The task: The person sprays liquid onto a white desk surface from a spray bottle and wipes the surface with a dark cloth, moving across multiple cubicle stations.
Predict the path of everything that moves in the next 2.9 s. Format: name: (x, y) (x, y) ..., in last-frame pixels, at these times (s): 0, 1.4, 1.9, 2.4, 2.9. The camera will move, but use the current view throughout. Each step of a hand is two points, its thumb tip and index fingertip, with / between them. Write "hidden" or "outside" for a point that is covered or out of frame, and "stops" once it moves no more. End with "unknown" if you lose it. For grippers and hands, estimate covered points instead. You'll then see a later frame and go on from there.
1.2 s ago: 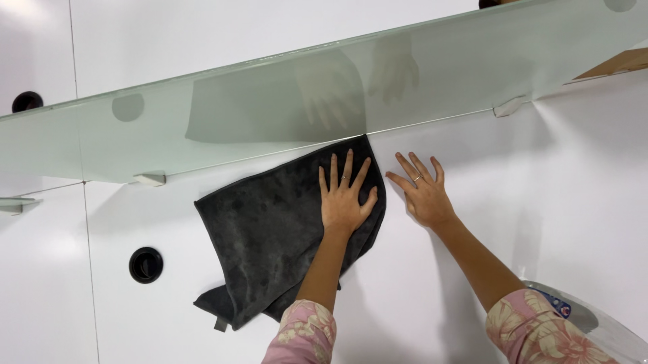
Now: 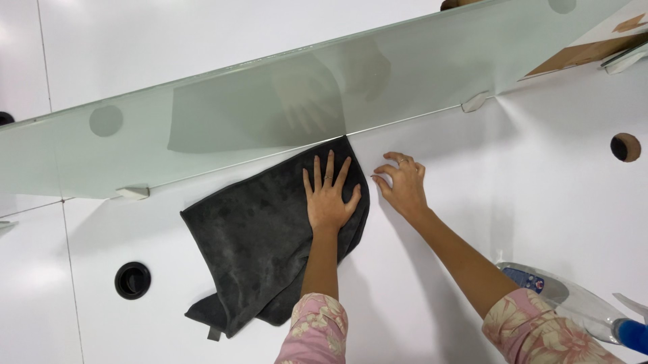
tiny bit of debris: (373, 175) (499, 190) outside outside outside
left hand: (359, 187)/(348, 158) (357, 181)/(346, 152) (362, 187)/(352, 158) (354, 203)/(343, 173) (357, 202)/(345, 171)
right hand: (375, 179)/(377, 175) (511, 200)/(505, 196) outside outside outside

